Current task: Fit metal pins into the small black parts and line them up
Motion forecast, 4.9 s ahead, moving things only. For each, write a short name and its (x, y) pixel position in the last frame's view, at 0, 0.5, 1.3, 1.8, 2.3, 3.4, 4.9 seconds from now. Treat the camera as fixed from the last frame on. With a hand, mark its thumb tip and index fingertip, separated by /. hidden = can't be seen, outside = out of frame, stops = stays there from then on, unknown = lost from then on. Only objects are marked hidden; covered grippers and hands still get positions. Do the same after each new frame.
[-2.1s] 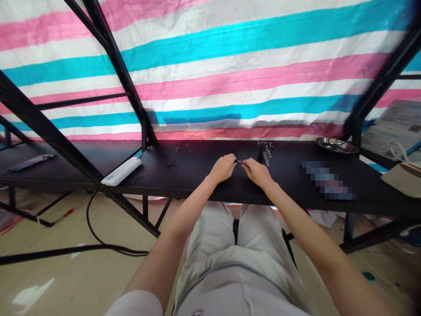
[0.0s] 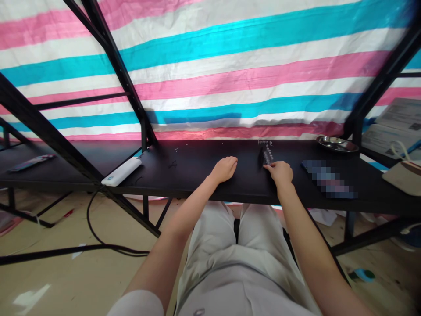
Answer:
small black tube part: hidden hidden hidden hidden (259, 168) (250, 156) (252, 161)
left hand: (237, 164)/(238, 163) (242, 164)/(245, 161) (258, 166)/(264, 155) (257, 167)/(259, 164) (260, 170)/(258, 168) (245, 157)/(249, 153) (253, 161)/(255, 160)
right hand: (265, 166)/(270, 167) (266, 166)/(271, 166) (267, 166)/(270, 166) (267, 166)/(270, 166) (267, 166)/(270, 167) (256, 166)/(255, 166) (254, 166)/(254, 161)

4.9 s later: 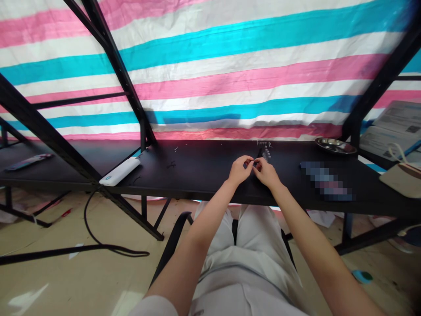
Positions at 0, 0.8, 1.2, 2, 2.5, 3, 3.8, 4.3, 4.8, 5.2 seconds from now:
small black tube part: (251, 162) (249, 162) (215, 154) (207, 155) stops
small metal pin: hidden hidden hidden hidden hidden hidden (250, 160) (240, 156) stops
left hand: (252, 162)/(254, 161) (254, 165)/(252, 166) (219, 157)/(217, 158) (210, 160)/(205, 154) (253, 169)/(258, 157) (257, 164)/(257, 161) (228, 159)/(228, 158) (226, 159)/(227, 158) (230, 159)/(230, 158) (230, 158)/(230, 157)
right hand: (253, 168)/(253, 162) (251, 170)/(249, 161) (252, 170)/(250, 159) (263, 163)/(262, 160) (270, 166)/(273, 162) (266, 165)/(269, 165) (249, 168)/(249, 169) (241, 162)/(242, 161) stops

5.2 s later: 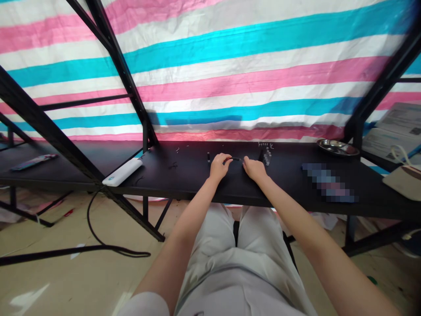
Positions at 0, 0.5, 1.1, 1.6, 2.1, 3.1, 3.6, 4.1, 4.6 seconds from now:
small black tube part: (234, 159) (238, 157) (239, 161) (238, 163) (237, 164) (229, 160) (214, 157) stops
left hand: (231, 159)/(232, 158) (233, 163)/(236, 152) (235, 163)/(238, 157) (234, 163)/(236, 161) (235, 164)/(236, 162) (193, 159)/(196, 158) (195, 160)/(198, 160) (195, 159)/(199, 159) (245, 165)/(248, 160)
right hand: (244, 163)/(246, 162) (244, 164)/(247, 162) (240, 165)/(243, 164) (239, 166)/(242, 165) (240, 167)/(242, 165) (227, 163)/(226, 162) (212, 161)/(213, 160) (215, 162)/(215, 159) (273, 149)/(270, 146)

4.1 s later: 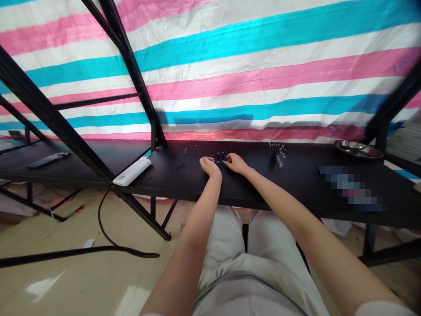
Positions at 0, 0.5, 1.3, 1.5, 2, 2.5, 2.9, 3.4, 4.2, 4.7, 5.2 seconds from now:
small black tube part: hidden hidden hidden (263, 164) (256, 165) (252, 161) (249, 164) (250, 163) (254, 161) stops
small black tube part: hidden hidden hidden (266, 159) (275, 167) stops
small metal pin: hidden hidden hidden hidden hidden hidden (274, 159) (271, 159) (260, 162) stops
left hand: (205, 159)/(209, 159) (260, 166)/(262, 161) (271, 164)/(269, 163) (263, 165)/(263, 163) (256, 161)/(255, 162) (250, 162)/(250, 162) (249, 163)/(249, 163) (249, 163)/(249, 162) (251, 161)/(251, 159) stops
right hand: (225, 162)/(226, 159) (290, 150)/(286, 147) (283, 166)/(285, 164) (280, 167)/(283, 164) (278, 165)/(282, 165) (278, 166)/(280, 167) (272, 167)/(273, 168) (269, 168)/(271, 169) (261, 169)/(262, 169) stops

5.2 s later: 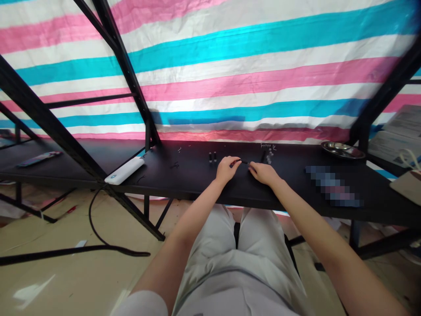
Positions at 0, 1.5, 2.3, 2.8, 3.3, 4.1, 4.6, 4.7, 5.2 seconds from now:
small black tube part: (243, 162) (224, 156) (220, 155) stops
small black tube part: (261, 167) (261, 167) (261, 167) (261, 167) (261, 167) (239, 163) stops
small metal pin: hidden hidden hidden hidden hidden (269, 161) (269, 160) (269, 160) (250, 162)
left hand: (241, 162)/(241, 159) (227, 159)/(226, 160) (221, 159)/(220, 160) (222, 161)/(219, 162) (259, 171)/(257, 165) (236, 164)/(237, 164) stops
right hand: (249, 169)/(250, 169) (254, 163)/(254, 163) (276, 153)/(275, 155) (280, 154)/(280, 154) (273, 164)/(278, 161) (267, 163)/(270, 163) (268, 163)/(270, 163) (268, 163)/(270, 164) (254, 168)/(254, 167)

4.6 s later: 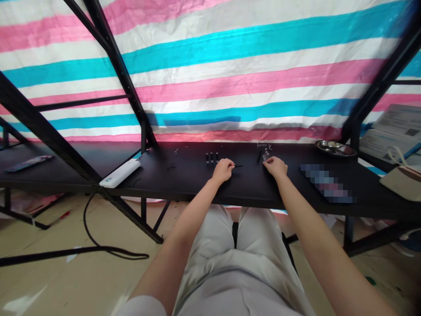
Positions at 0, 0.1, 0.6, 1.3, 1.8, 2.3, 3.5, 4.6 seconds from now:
small black tube part: (237, 166) (237, 166) (237, 164) (238, 164) (239, 163) (241, 165) (243, 164) (221, 158)
small metal pin: (265, 160) (265, 160) (246, 162) (246, 163) (246, 162) (246, 165) hidden hidden
left hand: (233, 166)/(234, 167) (232, 166)/(234, 167) (233, 165)/(234, 165) (235, 164)/(237, 163) (235, 165)/(236, 164) (239, 166)/(240, 163) (225, 158)/(227, 158) (208, 156)/(210, 155)
right hand: (264, 163)/(266, 163) (264, 163)/(266, 163) (250, 168)/(251, 167) (251, 168)/(251, 166) (251, 167)/(251, 166) (249, 167)/(250, 166) (240, 168)/(242, 168) (222, 163)/(224, 161)

